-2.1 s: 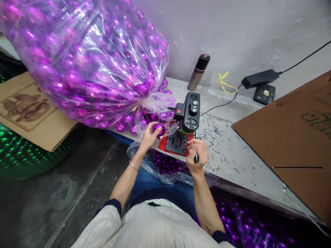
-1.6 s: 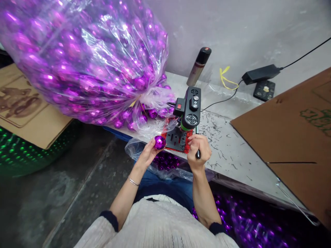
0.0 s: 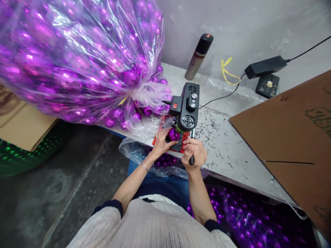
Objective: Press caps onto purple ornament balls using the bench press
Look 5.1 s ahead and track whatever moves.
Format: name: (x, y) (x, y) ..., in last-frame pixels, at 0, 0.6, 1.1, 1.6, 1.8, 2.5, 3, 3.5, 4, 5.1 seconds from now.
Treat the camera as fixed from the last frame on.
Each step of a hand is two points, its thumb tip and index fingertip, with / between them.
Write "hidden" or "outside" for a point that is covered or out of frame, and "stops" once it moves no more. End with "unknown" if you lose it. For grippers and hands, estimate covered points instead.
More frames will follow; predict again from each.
press lever with black handle: (192, 157) (189, 157) (198, 154) (193, 156) (193, 156) (193, 156) (199, 154) (196, 156) (190, 157) (193, 156)
purple ornament ball: (172, 134) (174, 135) (173, 141) hidden hidden hidden hidden hidden hidden hidden
purple ornament ball: (148, 111) (148, 111) (148, 111) (149, 114) (150, 115) (151, 118) (167, 135) (174, 135) (174, 135) hidden
right hand: (188, 147)/(182, 148) (186, 149)/(180, 149) (193, 143)/(186, 148) (189, 145)/(183, 150) (189, 145)/(183, 150) (190, 144)/(183, 150) (193, 142)/(187, 146) (191, 144)/(185, 148) (187, 149)/(181, 149) (189, 146)/(182, 149)

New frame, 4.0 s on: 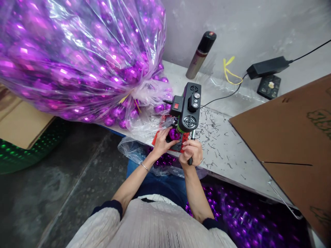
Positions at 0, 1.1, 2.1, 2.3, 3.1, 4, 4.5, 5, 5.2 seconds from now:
press lever with black handle: (190, 158) (194, 156) (201, 156) (200, 156) (197, 157) (197, 157) (199, 157) (191, 158) (191, 157)
purple ornament ball: (160, 109) (160, 109) (163, 128) (168, 133) (173, 135) stops
left hand: (179, 141)/(173, 127) (168, 164)/(167, 152) (163, 128)/(160, 122) (172, 136)/(166, 128) (177, 143)/(173, 129) stops
right hand: (188, 150)/(182, 149) (190, 146)/(183, 150) (196, 142)/(189, 147) (195, 142)/(188, 147) (193, 145)/(187, 148) (193, 146)/(186, 148) (194, 144)/(187, 148) (189, 148)/(183, 149) (187, 149)/(182, 149)

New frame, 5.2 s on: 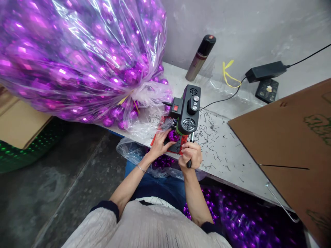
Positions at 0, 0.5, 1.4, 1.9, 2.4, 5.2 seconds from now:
press lever with black handle: (189, 160) (188, 159) (193, 158) (192, 158) (193, 158) (198, 152)
purple ornament ball: hidden hidden hidden hidden (158, 117) (155, 173)
left hand: (175, 143)/(172, 129) (174, 142)/(172, 129) (165, 145)/(165, 132) unknown
right hand: (186, 152)/(181, 151) (185, 152)/(180, 152) (190, 147)/(182, 152) (190, 149)/(182, 152) (187, 150)/(183, 148) (160, 183)/(158, 182)

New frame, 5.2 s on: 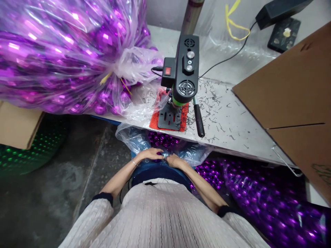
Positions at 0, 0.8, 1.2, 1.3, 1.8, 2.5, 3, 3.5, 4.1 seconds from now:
press lever with black handle: (199, 122) (199, 122) (199, 122) (199, 122) (199, 122) (199, 122) (189, 134) (188, 135) (198, 131)
purple ornament ball: (160, 154) (162, 116) (166, 114) (167, 112) (169, 112) (172, 113) (171, 114) (171, 114) (171, 119)
left hand: (163, 157)/(163, 152) (157, 111)/(162, 110) (172, 116)/(164, 106) (172, 116)/(164, 105) (173, 118)/(167, 104) (177, 119)/(171, 105) (176, 119)/(170, 107) (176, 120)/(170, 107) (177, 129)/(171, 113)
right hand: (166, 162)/(164, 161) (169, 151)/(162, 147) (168, 155)/(163, 151) (170, 155)/(164, 151) (174, 153)/(168, 150) (187, 128)/(201, 111) (184, 126)/(180, 131) (185, 130)/(181, 132) (190, 121)/(185, 129)

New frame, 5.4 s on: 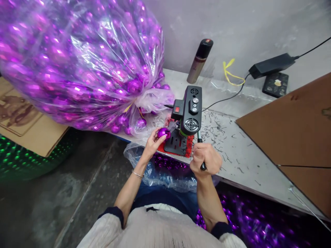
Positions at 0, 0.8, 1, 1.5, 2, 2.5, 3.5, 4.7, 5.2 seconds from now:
press lever with black handle: (202, 162) (204, 163) (204, 163) (200, 164) (194, 164) (191, 161) (197, 160) (202, 162) (194, 164)
purple ornament ball: (164, 134) (174, 138) (176, 137) (178, 139) (178, 140) (178, 138) hidden hidden hidden
left hand: (164, 135)/(162, 128) (177, 143)/(172, 133) (179, 143)/(173, 132) (182, 147)/(177, 132) stops
right hand: (196, 150)/(191, 156) (198, 149)/(192, 155) (198, 150)/(193, 156) (194, 154)/(190, 158) (191, 158)/(186, 159) (189, 157)/(185, 159) (192, 152)/(187, 159) (196, 149)/(191, 155) (190, 157)/(186, 159)

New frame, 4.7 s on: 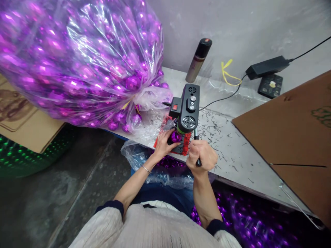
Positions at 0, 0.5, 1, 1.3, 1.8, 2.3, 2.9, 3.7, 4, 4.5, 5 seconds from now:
press lever with black handle: (198, 158) (190, 160) (185, 158) (195, 158) (192, 158) (193, 159) (195, 159) (194, 159) (194, 159) (202, 156) (201, 157)
purple ornament ball: hidden hidden hidden hidden hidden (148, 113) (162, 139) (167, 135) (167, 134) (171, 134) (176, 138)
left hand: (180, 143)/(175, 129) (180, 144)/(173, 130) (179, 142)/(173, 130) (178, 147)/(173, 134) (148, 121)/(149, 113) (151, 113)/(147, 108) (160, 137)/(162, 130) (168, 141)/(166, 130) (168, 138)/(165, 128) (173, 141)/(168, 128) (175, 144)/(175, 132)
right hand: (192, 146)/(187, 152) (186, 154)/(183, 156) (183, 154)/(179, 155) (190, 148)/(184, 154) (188, 149)/(183, 156) (189, 148)/(184, 155) (190, 147)/(185, 153) (189, 149)/(185, 154) (189, 149)/(185, 154) (195, 143)/(189, 150) (193, 145)/(189, 151)

